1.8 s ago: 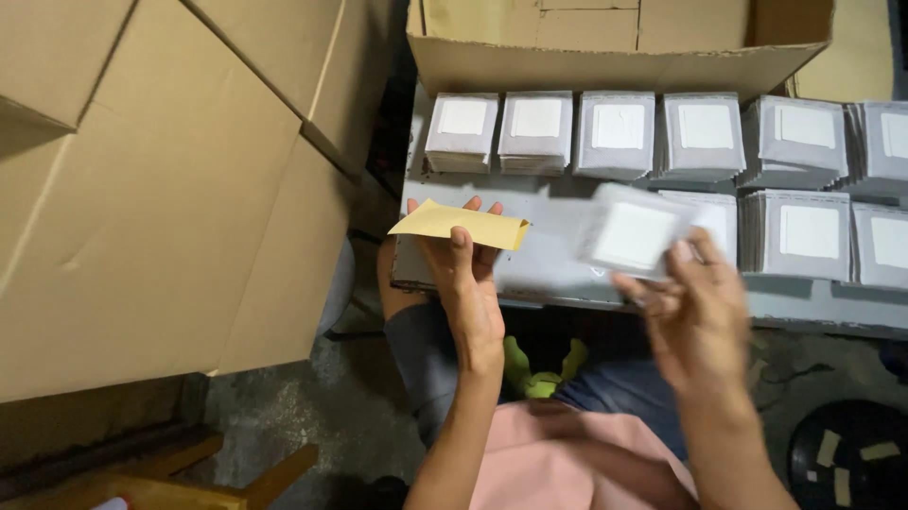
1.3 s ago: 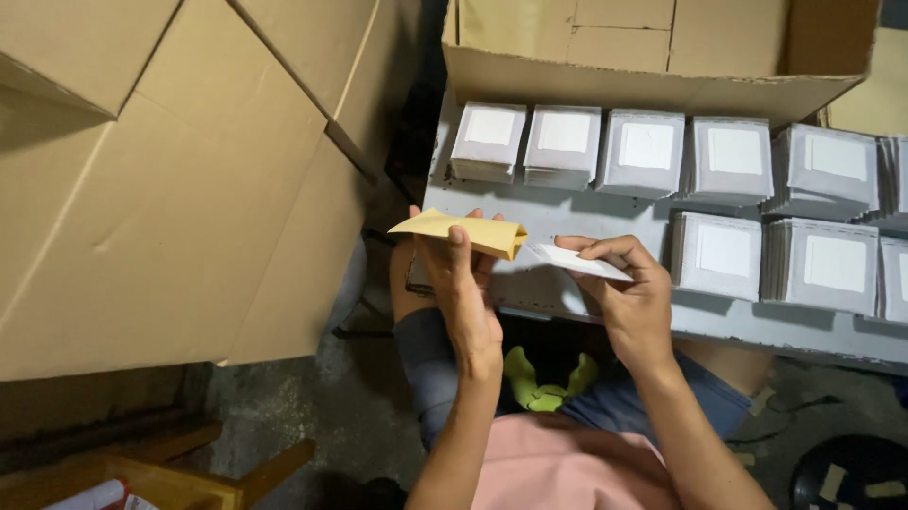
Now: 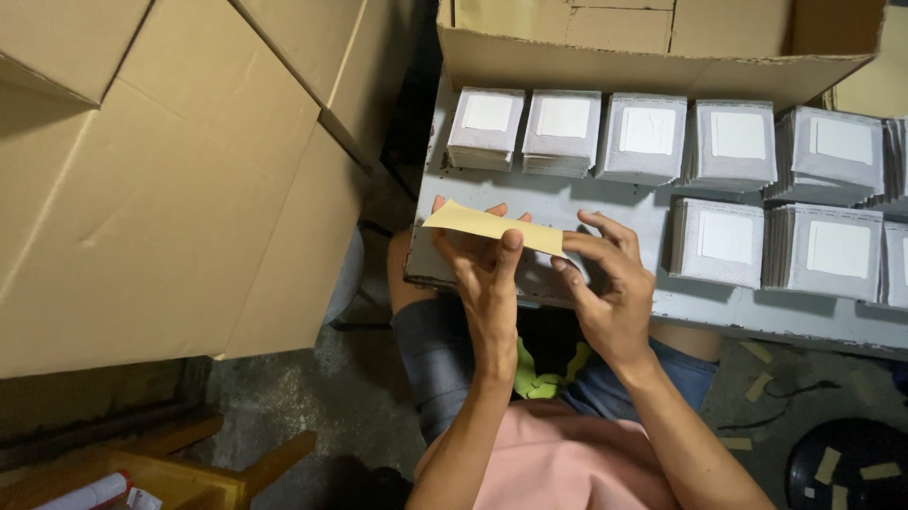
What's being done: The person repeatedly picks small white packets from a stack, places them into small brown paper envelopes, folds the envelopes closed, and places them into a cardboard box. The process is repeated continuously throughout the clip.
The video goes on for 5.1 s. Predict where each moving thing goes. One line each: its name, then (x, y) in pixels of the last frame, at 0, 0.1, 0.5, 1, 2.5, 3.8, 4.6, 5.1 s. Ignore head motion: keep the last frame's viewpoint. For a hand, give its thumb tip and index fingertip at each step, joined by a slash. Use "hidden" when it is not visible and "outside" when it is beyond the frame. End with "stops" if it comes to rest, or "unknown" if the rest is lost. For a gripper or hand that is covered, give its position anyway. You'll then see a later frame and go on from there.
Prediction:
small brown paper envelope: (495, 227) (499, 229) (514, 241) (595, 235) (701, 106) outside outside outside
left hand: (516, 231)/(440, 204) (518, 232)/(442, 204) (505, 240)/(476, 205) (519, 264)/(510, 214) (629, 185)/(616, 141) outside outside outside
right hand: (555, 258)/(557, 241) (558, 261)/(552, 241) (564, 265)/(591, 232) (631, 230)/(640, 222) (769, 58)/(795, 100) outside outside outside

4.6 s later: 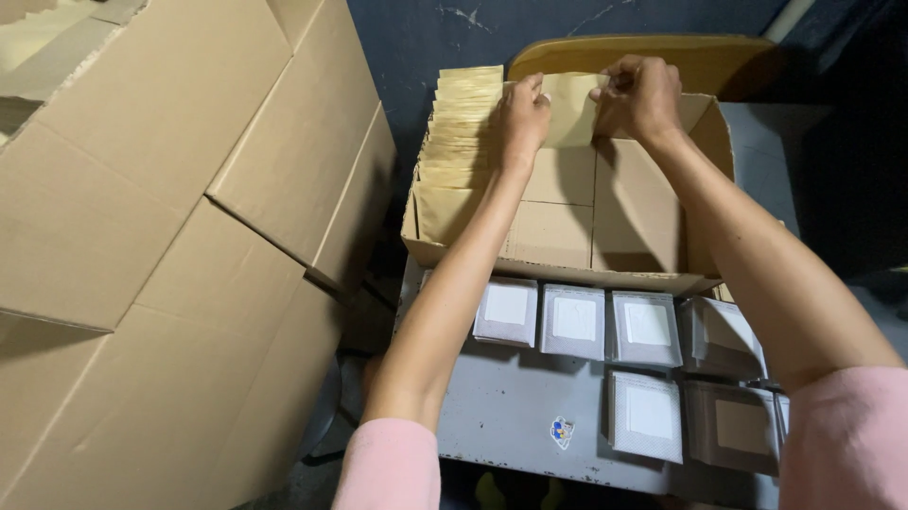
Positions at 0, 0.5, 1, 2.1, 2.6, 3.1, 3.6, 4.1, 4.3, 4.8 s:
small brown paper envelope: (765, 249) (765, 249) (765, 249) (765, 249) (757, 247) (640, 305) (515, 366) (509, 375) (509, 377) (497, 371)
left hand: (542, 97)/(540, 73) (541, 90)/(537, 60) (513, 220)/(516, 187) (440, 407)/(446, 390) (444, 404)/(450, 388) (450, 404)/(453, 389) (467, 421)/(466, 421) (454, 403)/(455, 412) (452, 402)/(454, 413) (467, 423)/(456, 407)
right hand: (593, 95)/(605, 78) (594, 92)/(606, 63) (718, 101)/(734, 79) (746, 317)/(746, 295) (746, 311)/(755, 293) unknown

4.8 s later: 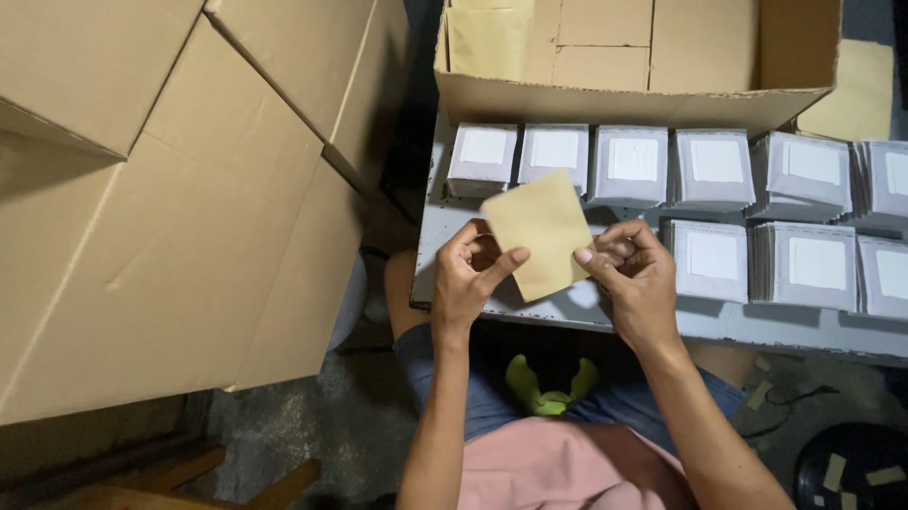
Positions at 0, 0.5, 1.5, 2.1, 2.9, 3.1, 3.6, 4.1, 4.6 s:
small brown paper envelope: (539, 235) (563, 240) (541, 231) (536, 239) (535, 239) (534, 237) (539, 241) (532, 256) (565, 237)
left hand: (526, 248)/(510, 240) (511, 238)/(518, 231) (495, 235)/(492, 233) (479, 226)/(483, 231) (478, 232)/(479, 236) (476, 233)/(480, 236) (482, 234)/(484, 239) (471, 231)/(483, 233) (496, 241)/(501, 233)
right hand: (581, 253)/(601, 238) (586, 254)/(622, 203) (591, 251)/(612, 221) (577, 259)/(595, 232) (577, 256)/(580, 247) (581, 257)/(579, 248) (587, 253)/(576, 251) (577, 252)/(562, 270) (624, 252)/(600, 249)

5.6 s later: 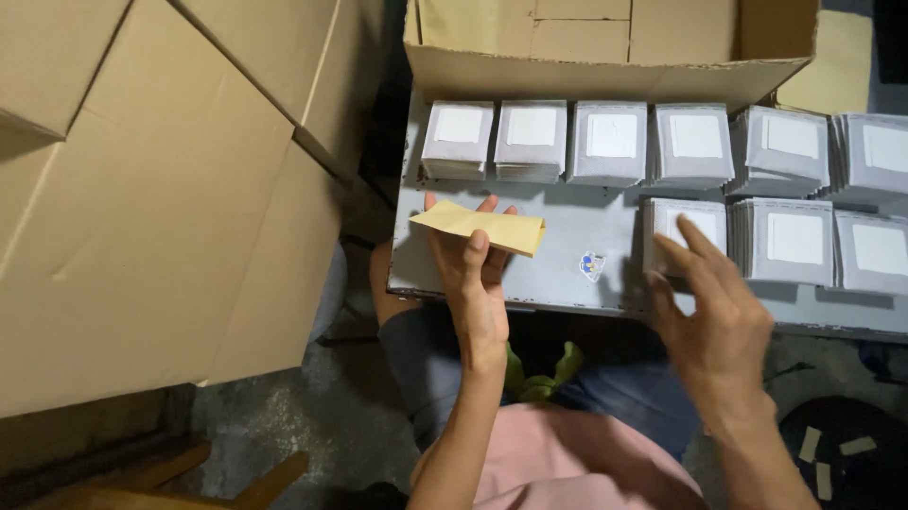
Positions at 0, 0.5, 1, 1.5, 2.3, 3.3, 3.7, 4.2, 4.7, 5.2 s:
small brown paper envelope: (480, 227) (484, 225) (467, 229) (461, 227) (489, 236) (513, 243) (571, 225) (488, 222) (534, 244) (624, 190)
small white packet: (690, 235) (689, 237) (590, 236) (566, 237) (559, 243) hidden hidden hidden hidden hidden
left hand: (476, 234)/(429, 198) (480, 234)/(433, 196) (463, 230)/(411, 208) (452, 217)/(406, 208) (502, 232)/(421, 219) (489, 235)/(465, 219) (507, 251)/(501, 230) (462, 232)/(472, 230) (514, 252)/(517, 255) (575, 233)/(561, 180)
right hand: (648, 277)/(662, 240) (683, 277)/(679, 249) (600, 258)/(621, 223) (556, 240)/(573, 235) (547, 244)/(558, 235) (544, 262)/(573, 224) (601, 214)/(596, 202) (526, 254)/(525, 267) (544, 246)/(543, 239) (666, 174)/(660, 186)

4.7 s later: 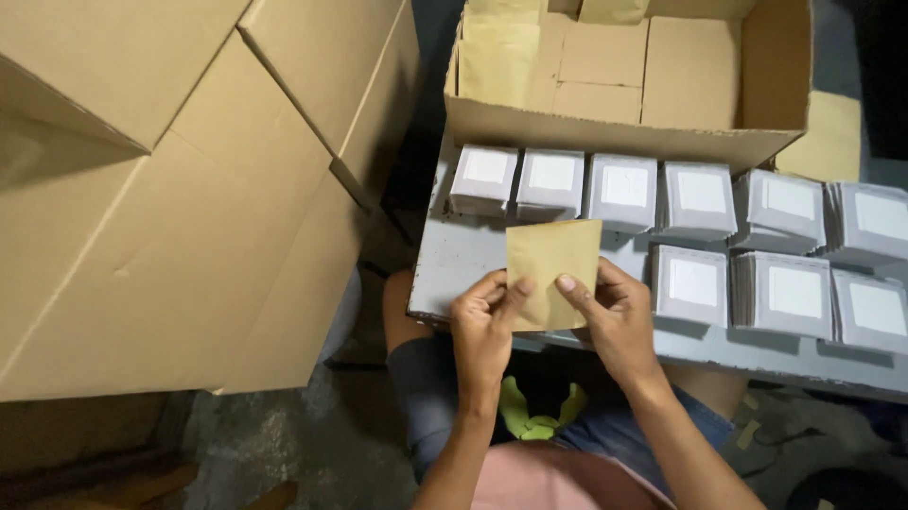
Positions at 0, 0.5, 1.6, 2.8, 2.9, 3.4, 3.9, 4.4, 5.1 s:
small brown paper envelope: (552, 275) (636, 229) outside outside outside outside stops
small brown paper envelope: (826, 137) (826, 137) (826, 137) (826, 137) (826, 137) (826, 137) (826, 137) (832, 126) (684, 212)
left hand: (533, 280)/(535, 284) (593, 263)/(581, 218) outside outside outside outside (566, 99)/(545, 47) (518, 248)/(518, 226) (511, 254)/(516, 236)
right hand: (560, 277)/(560, 271) (673, 219)/(668, 230) outside outside outside outside (877, 64)/(885, 50) (820, 182)/(806, 148) unknown

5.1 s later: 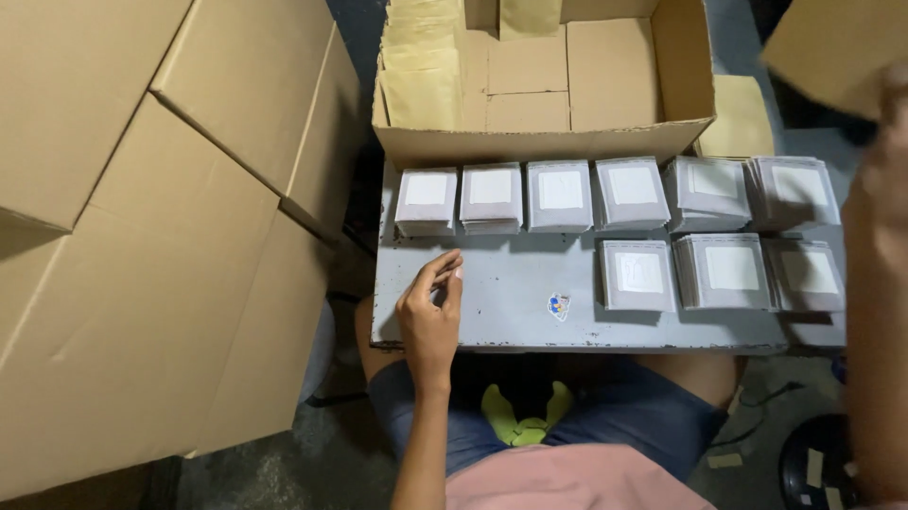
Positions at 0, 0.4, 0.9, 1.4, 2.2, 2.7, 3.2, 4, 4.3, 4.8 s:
small brown paper envelope: (607, 211) (528, 275) (471, 279) (470, 284) (466, 297) (474, 320) (469, 265) (461, 274) stops
left hand: (456, 272)/(458, 254) (443, 276)/(467, 257) (428, 265)/(434, 293) (430, 265)/(434, 288) (448, 291)/(451, 292) (465, 296)/(460, 301) (427, 275)/(426, 276) (420, 271)/(425, 275) (416, 270)/(421, 271) (407, 278)/(412, 278)

